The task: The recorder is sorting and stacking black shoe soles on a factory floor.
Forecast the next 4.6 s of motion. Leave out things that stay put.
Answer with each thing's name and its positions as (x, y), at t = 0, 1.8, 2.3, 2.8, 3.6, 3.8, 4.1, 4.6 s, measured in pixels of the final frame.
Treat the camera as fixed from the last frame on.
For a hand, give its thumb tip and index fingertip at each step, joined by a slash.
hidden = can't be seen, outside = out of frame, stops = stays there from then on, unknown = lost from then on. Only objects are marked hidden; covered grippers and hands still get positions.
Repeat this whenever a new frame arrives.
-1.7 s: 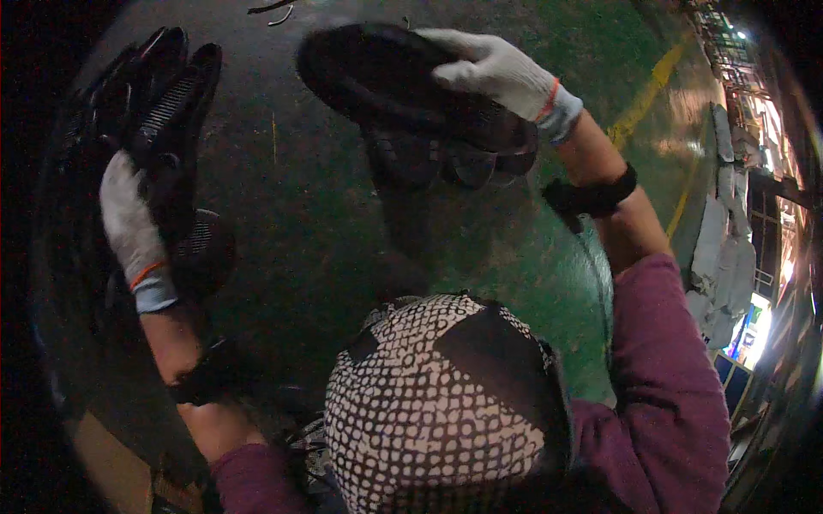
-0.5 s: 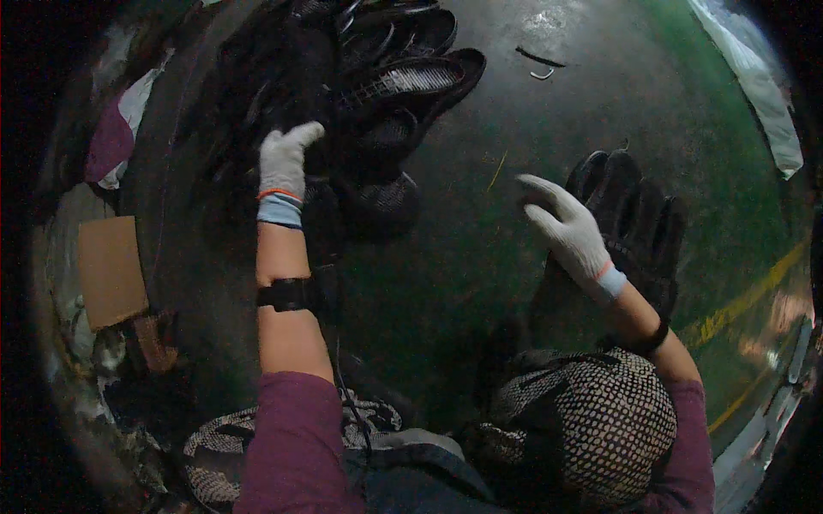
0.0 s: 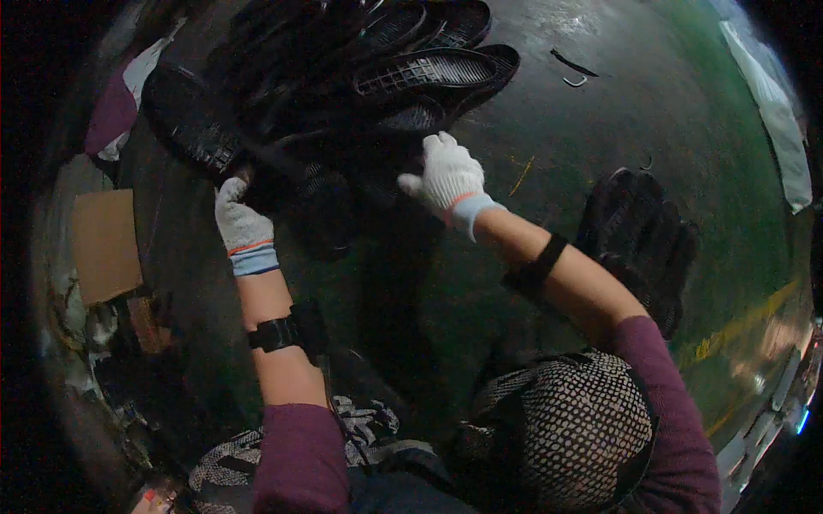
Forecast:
black shoe sole: (199, 125) hidden (617, 120) (711, 197) (665, 246) (690, 240) (695, 259) (670, 246)
black shoe sole: hidden hidden hidden (562, 129) (618, 230) (652, 226) (678, 261) hidden
black shoe sole: hidden hidden hidden hidden hidden hidden (555, 147) (540, 137)
right hand: (402, 183)/(431, 152) (527, 132)/(488, 169) (591, 180)/(572, 138) (704, 214)/(686, 182) (694, 231)/(711, 200) (729, 231)/(725, 195) (709, 270)/(718, 256) (698, 283)/(717, 257)

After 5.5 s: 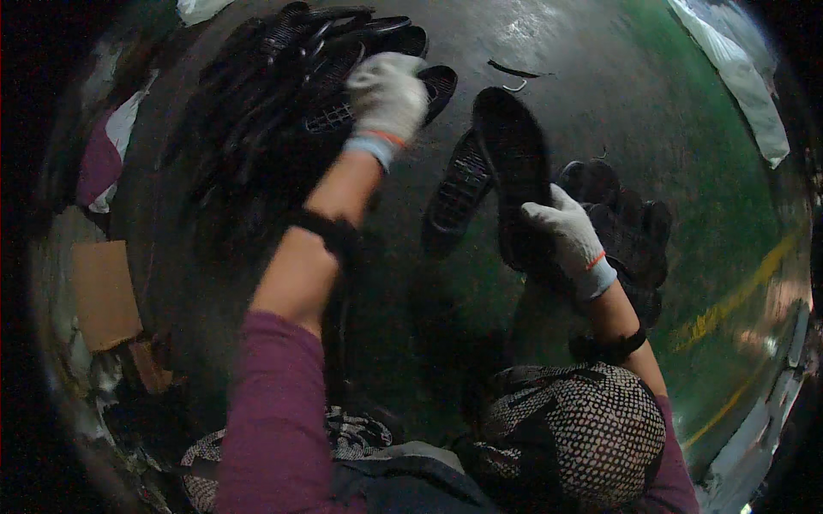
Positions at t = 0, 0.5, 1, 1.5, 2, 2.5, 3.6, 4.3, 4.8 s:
black shoe sole: (517, 173) (620, 145) (564, 99) (577, 150) (707, 210) (668, 189) (661, 171) stops
black shoe sole: (341, 113) (403, 107) (467, 116) (508, 141) (621, 179) (649, 196) hidden hidden hidden
black shoe sole: hidden hidden hidden hidden hidden hidden (356, 139) (454, 145) (454, 145)
left hand: (419, 84)/(418, 69) (383, 114)/(368, 99) (446, 117)/(456, 117) (503, 151)/(507, 140) (596, 134)/(630, 149) (619, 159)/(617, 136) (341, 123)/(341, 119) (280, 118)/(269, 69) (270, 106)/(254, 63)
right hand: (530, 204)/(522, 186) (652, 176)/(586, 136) (500, 145)/(554, 102) (558, 190)/(560, 171) (655, 236)/(641, 211) (677, 205)/(684, 188) (549, 208)/(534, 170) (505, 240)/(495, 204) (464, 244)/(453, 208)

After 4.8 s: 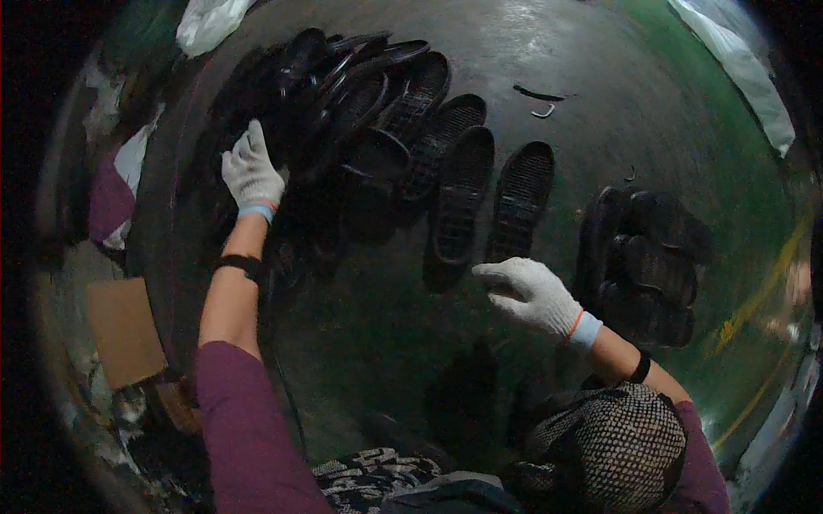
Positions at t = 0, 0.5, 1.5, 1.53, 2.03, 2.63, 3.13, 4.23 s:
black shoe sole: hidden hidden (531, 202) (531, 202) (502, 189) (565, 235) (619, 281) hidden
black shoe sole: hidden hidden (450, 181) (459, 178) (637, 208) (580, 196) (633, 273) (682, 204)
black shoe sole: hidden hidden (523, 126) (523, 126) (523, 126) (523, 126) (523, 126) (498, 137)
left hand: (271, 168)/(245, 126) (271, 136)/(249, 103) (459, 188)/(435, 176) (463, 180)/(437, 169) (509, 217)/(478, 194) (554, 217)/(567, 239) (614, 260)/(606, 239) (493, 146)/(460, 134)
right hand: (489, 303)/(476, 271) (489, 298)/(477, 271) (585, 216)/(588, 190) (589, 216)/(588, 187) (690, 233)/(638, 203) (574, 246)/(598, 206) (693, 261)/(694, 220) (709, 217)/(730, 194)

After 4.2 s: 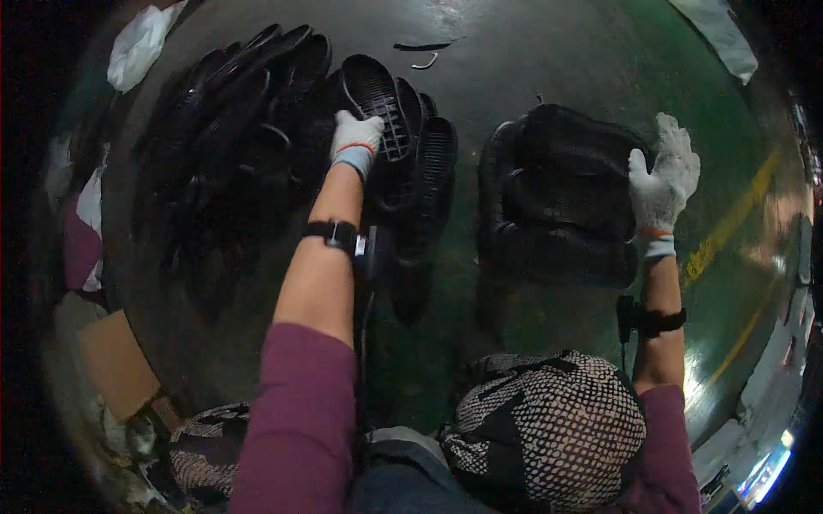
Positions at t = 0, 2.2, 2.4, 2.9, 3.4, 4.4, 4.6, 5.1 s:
black shoe sole: hidden hidden hidden hidden hidden (470, 157) (463, 127) (593, 156)
black shoe sole: (377, 109) (597, 190) (615, 211) (628, 202) stops
black shoe sole: hidden hidden (450, 138) (424, 137) (488, 133) (583, 131) (526, 122) (621, 154)
left hand: (373, 119)/(346, 114) (501, 139)/(506, 119) (560, 180)/(542, 170) (413, 144)/(392, 135) (448, 162)/(438, 139) (476, 173)/(469, 164) (466, 156)/(475, 146) (553, 181)/(568, 163)
right hand: (638, 148)/(660, 115) (642, 225)/(650, 191) (667, 220)/(673, 203) (682, 204)/(690, 189) (493, 152)/(494, 132) (566, 174)/(591, 133) (498, 180)/(550, 124) (579, 222)/(573, 185)

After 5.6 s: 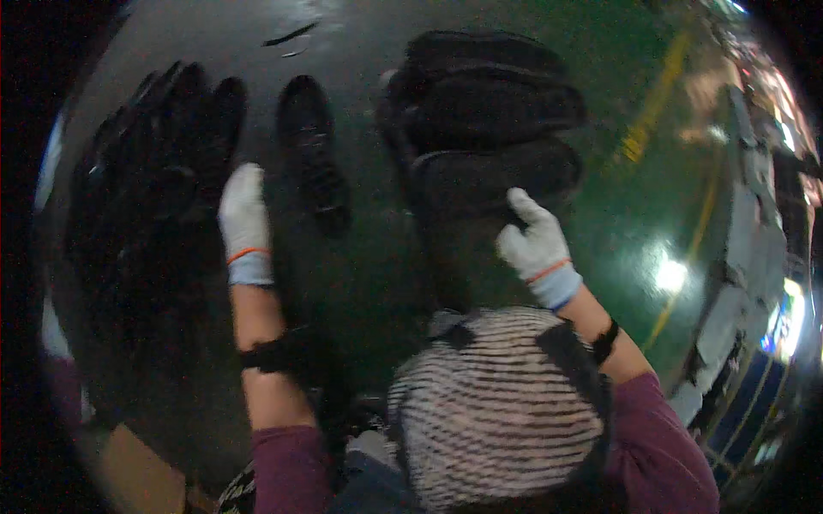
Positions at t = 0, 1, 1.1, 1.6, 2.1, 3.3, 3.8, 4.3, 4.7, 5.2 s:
black shoe sole: (312, 152) (312, 152) (312, 152) (308, 148) (304, 146) (600, 126) (578, 128) hidden hidden hidden
black shoe sole: hidden (134, 190) (151, 175) (303, 91) (381, 28) (606, 115) (581, 121) stops
black shoe sole: hidden hidden hidden hidden hidden hidden hidden (169, 198) (170, 127) (204, 110)
left hand: (258, 173)/(255, 164) (141, 206)/(130, 211) (139, 210)/(130, 216) (298, 150)/(288, 146) (285, 176)/(290, 171) (268, 130)/(274, 108) (178, 184)/(173, 177) (150, 181)/(150, 174) (144, 162)/(141, 145) (205, 135)/(203, 121)
right hand: (507, 219)/(495, 198) (588, 272)/(581, 271) (580, 249)/(574, 247) (318, 101)/(310, 79) (479, 6)/(365, 5) (628, 119)/(616, 88) (605, 134)/(612, 109) (534, 103)/(536, 60) (284, 168)/(283, 120) (268, 146)/(287, 97)

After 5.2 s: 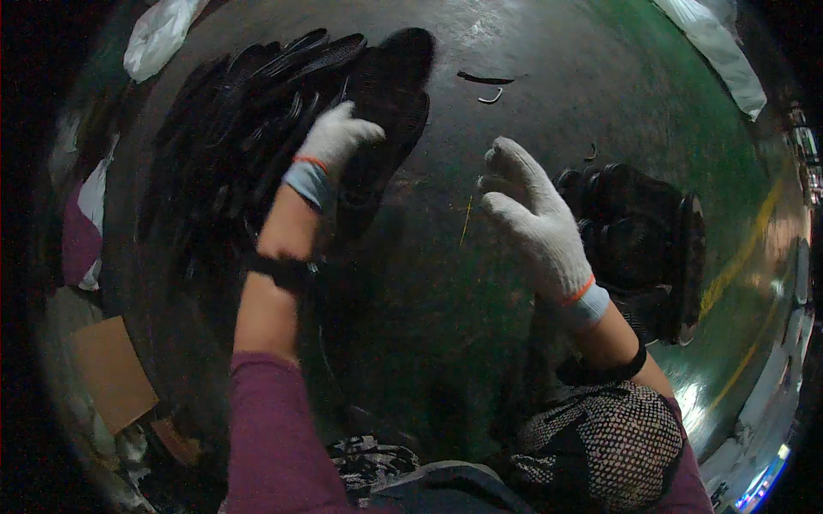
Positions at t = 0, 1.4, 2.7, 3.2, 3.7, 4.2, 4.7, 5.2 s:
black shoe sole: (383, 103) (502, 138) (652, 246) (661, 252) hidden hidden hidden hidden
black shoe sole: hidden hidden hidden hidden hidden (163, 274) (170, 249) (133, 294)
left hand: (376, 129)/(370, 111) (487, 189)/(466, 160) (650, 236)/(641, 197) (502, 144)/(499, 130) (229, 319)/(211, 288) (173, 307)/(165, 278) (151, 243)/(157, 245) (132, 289)/(128, 292)
right hand: (485, 198)/(497, 150) (496, 214)/(533, 147) (683, 285)/(693, 266) (708, 284)/(740, 257) (670, 291)/(691, 235) (530, 333)/(515, 271) (539, 355)/(531, 300) (493, 351)/(476, 278)

